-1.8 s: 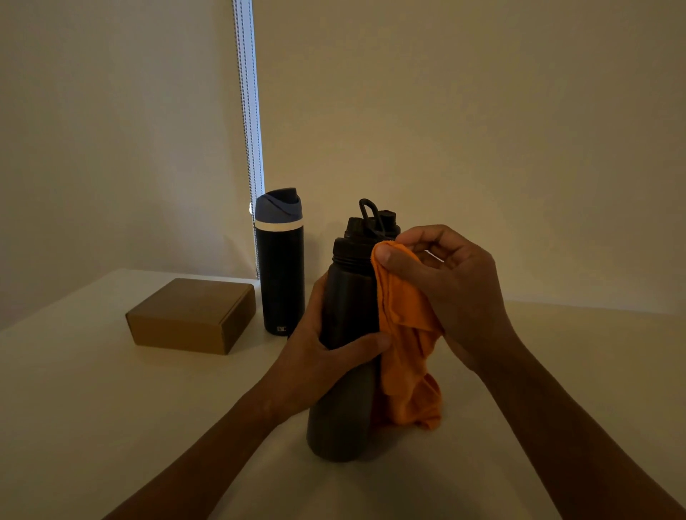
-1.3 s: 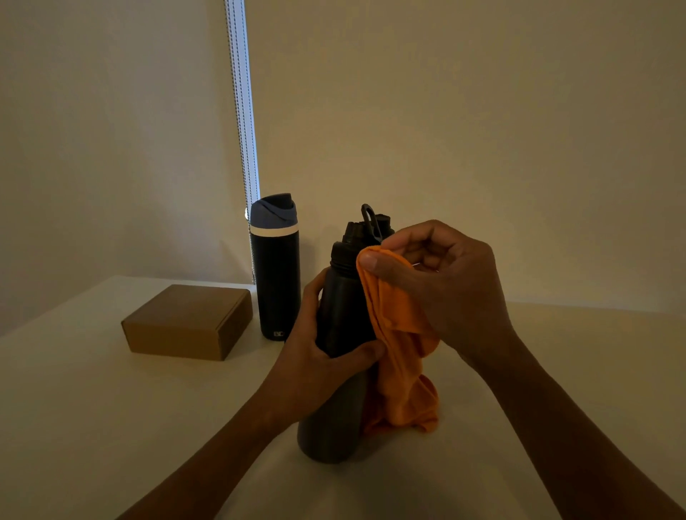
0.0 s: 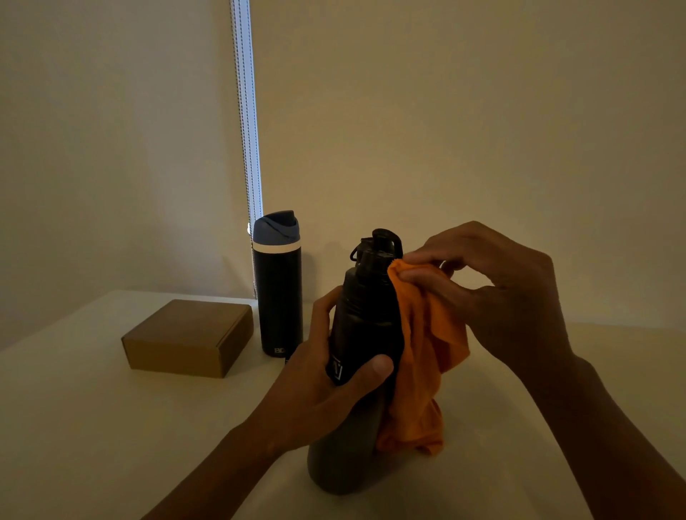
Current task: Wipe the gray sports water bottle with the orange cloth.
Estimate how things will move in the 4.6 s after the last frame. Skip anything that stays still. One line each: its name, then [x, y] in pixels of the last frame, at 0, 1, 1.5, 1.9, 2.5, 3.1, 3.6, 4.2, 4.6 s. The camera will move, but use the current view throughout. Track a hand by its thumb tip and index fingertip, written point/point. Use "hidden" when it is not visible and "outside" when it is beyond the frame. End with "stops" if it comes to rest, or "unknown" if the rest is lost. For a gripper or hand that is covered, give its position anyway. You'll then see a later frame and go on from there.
gray gradient sports bottle: [357, 375] [357, 379] [353, 371] [345, 369] [341, 380] [334, 364] [339, 371] [343, 377] [326, 365]
orange cloth: [422, 356] [424, 358] [418, 355] [412, 353] [412, 359] [412, 354] [398, 363] [408, 362] [401, 347]
left hand: [395, 359]/[349, 279] [391, 348]/[361, 286] [404, 369]/[345, 281] [391, 350]/[346, 281] [387, 352]/[352, 290] [355, 330]/[332, 283] [370, 341]/[348, 298] [375, 349]/[351, 299] [351, 325]/[334, 288]
right hand: [415, 274]/[418, 252] [424, 275]/[425, 257] [410, 276]/[412, 252] [411, 274]/[413, 246] [397, 272]/[402, 254] [427, 260]/[433, 245] [396, 260]/[412, 250] [402, 270]/[411, 255] [422, 263]/[415, 247]

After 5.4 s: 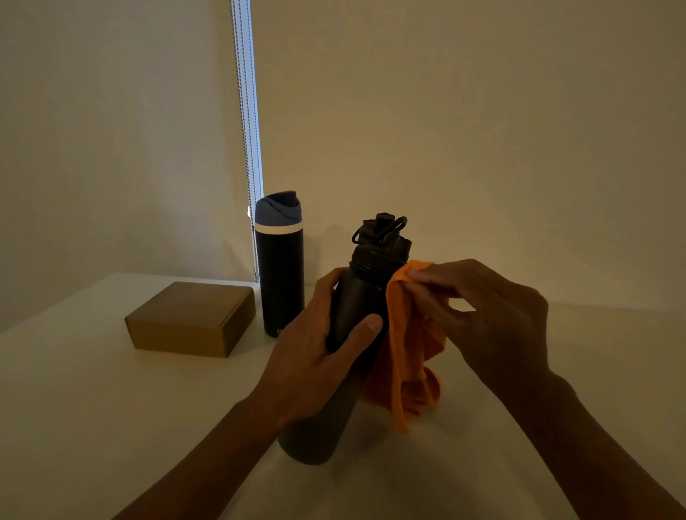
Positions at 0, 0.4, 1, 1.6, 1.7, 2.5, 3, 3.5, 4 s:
gray gradient sports bottle: [346, 352] [344, 348] [339, 329] [353, 328] [351, 334] [348, 336] [347, 330] [330, 324] [369, 328]
orange cloth: [409, 341] [402, 342] [436, 381] [421, 411] [418, 410] [410, 424] [404, 442] [426, 395] [484, 358]
left hand: [378, 319]/[353, 269] [375, 322]/[345, 267] [326, 278]/[332, 277] [324, 281]/[347, 295] [323, 289]/[343, 302] [315, 291]/[334, 298] [315, 284]/[342, 292] [306, 265]/[362, 289] [399, 355]/[388, 284]
right hand: [416, 302]/[426, 273] [399, 290]/[408, 270] [473, 331]/[472, 321] [431, 377]/[434, 360] [425, 377]/[434, 359] [420, 382]/[438, 368] [399, 407]/[426, 393] [473, 342]/[462, 339] [543, 316]/[523, 299]

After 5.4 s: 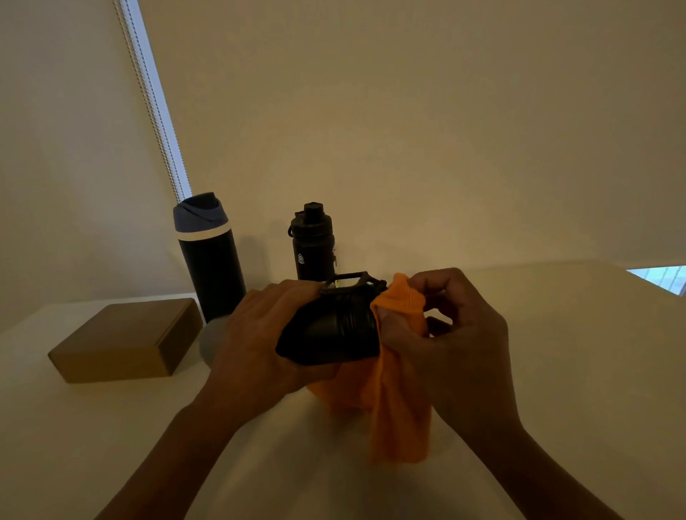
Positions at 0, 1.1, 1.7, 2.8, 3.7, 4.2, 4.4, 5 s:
gray gradient sports bottle: [300, 330] [298, 332] [290, 328] [318, 315] [326, 332] [336, 323] [358, 328] [416, 278]
orange cloth: [394, 377] [384, 362] [394, 360] [394, 391] [392, 406] [414, 443] stops
left hand: [337, 362]/[320, 288] [347, 365]/[321, 288] [342, 358]/[316, 285] [338, 365]/[312, 274] [329, 370]/[316, 297] [347, 370]/[327, 285] [363, 383]/[345, 289] [318, 340]/[309, 304]
right hand: [379, 318]/[404, 288] [365, 327]/[405, 276] [400, 301]/[410, 281] [399, 313]/[402, 304] [395, 323]/[387, 313] [344, 378]/[381, 284] [344, 360]/[381, 290] [390, 218]/[425, 212]

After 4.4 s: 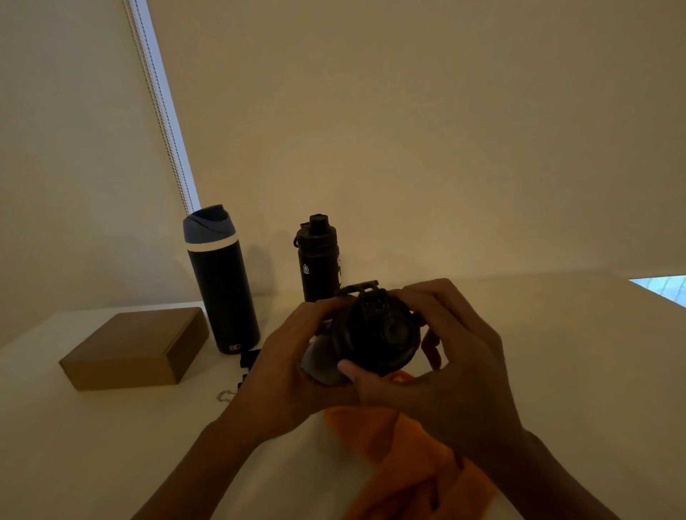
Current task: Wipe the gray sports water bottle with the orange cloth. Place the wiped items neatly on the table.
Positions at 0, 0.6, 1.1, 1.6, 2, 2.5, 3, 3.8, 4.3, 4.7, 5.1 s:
gray gradient sports bottle: [362, 338] [419, 288] [413, 272] [414, 263] [417, 262] [416, 258] [418, 258] [473, 257] [484, 255] stops
black bottle with colorful lettering: [319, 266] [319, 266] [319, 266] [319, 266] [319, 266] [320, 275] [332, 271] [408, 271] [422, 268] stops
left hand: [367, 392]/[350, 299] [323, 349]/[314, 313] [302, 337]/[297, 319] [293, 333]/[291, 319] [299, 336]/[294, 320] [349, 310]/[304, 298] [356, 310]/[316, 295] [421, 317]/[383, 301] [434, 313]/[396, 297] [429, 283]/[394, 268] [426, 246]/[417, 226]
right hand: [349, 370]/[384, 301] [394, 230]/[428, 224] [398, 275]/[440, 248] [406, 318]/[429, 290] [413, 321]/[440, 299] [397, 316]/[431, 292] [398, 316]/[430, 292] [453, 317]/[479, 294] [465, 314]/[491, 293] stops

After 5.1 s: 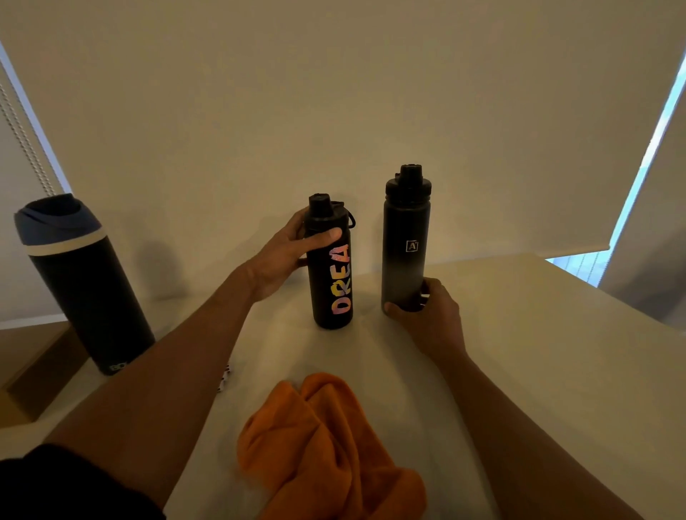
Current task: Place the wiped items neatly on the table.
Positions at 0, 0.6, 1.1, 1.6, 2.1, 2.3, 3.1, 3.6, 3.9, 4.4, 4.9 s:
black bottle with colorful lettering: [329, 263] [328, 261] [332, 261] [341, 259] stops
dark bottle with blue lid: [86, 284] [86, 284] [86, 284] [86, 284] [86, 284] [86, 284] [86, 284] [86, 284] [86, 288] [135, 277] [258, 262]
left hand: [336, 237]/[330, 215] [338, 273]/[317, 240] [340, 321]/[321, 287] [352, 319]/[324, 290] [348, 321]/[326, 291] [357, 325]/[321, 288] [226, 356]/[225, 348] [48, 387]/[34, 360] [41, 394]/[12, 359] [60, 391]/[36, 353] [65, 389]/[40, 353]
right hand: [385, 305]/[415, 279] [385, 307]/[414, 280] [384, 308]/[412, 281] [390, 308]/[419, 282] [392, 309]/[421, 283] [394, 311]/[424, 282] [267, 355]/[285, 338] [100, 364]/[154, 323] [62, 350]/[142, 299] [114, 331]/[166, 300] [237, 310]/[279, 286]

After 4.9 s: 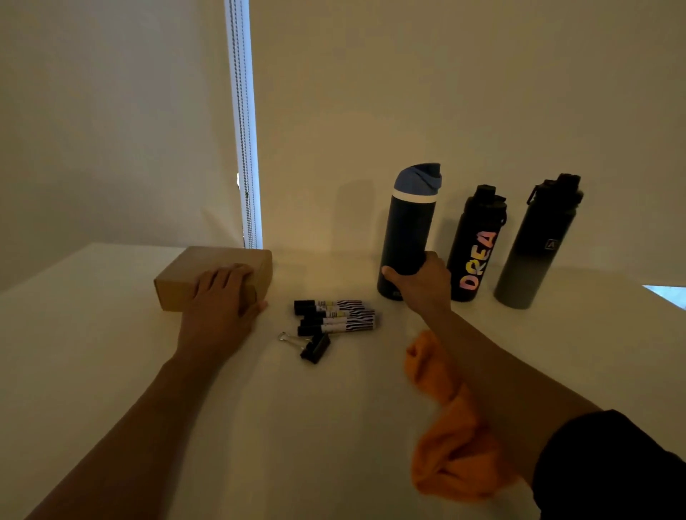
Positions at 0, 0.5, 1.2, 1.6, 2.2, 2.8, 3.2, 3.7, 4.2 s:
dark bottle with blue lid: [408, 233] [422, 233] stops
left hand: [264, 300]/[248, 270] [265, 300]/[249, 270] [265, 302]/[251, 270] [241, 303]/[227, 272] [171, 299]/[180, 275] [184, 290]/[179, 267] [261, 307]/[256, 292] [299, 298]/[301, 294] [292, 302]/[300, 296]
right hand: [384, 269]/[415, 256] [397, 269]/[427, 257] [403, 280]/[432, 266] [360, 292]/[369, 279] [256, 297]/[255, 270] [278, 295]/[276, 275] [354, 302]/[349, 296] [385, 297]/[366, 298] [373, 300]/[360, 299]

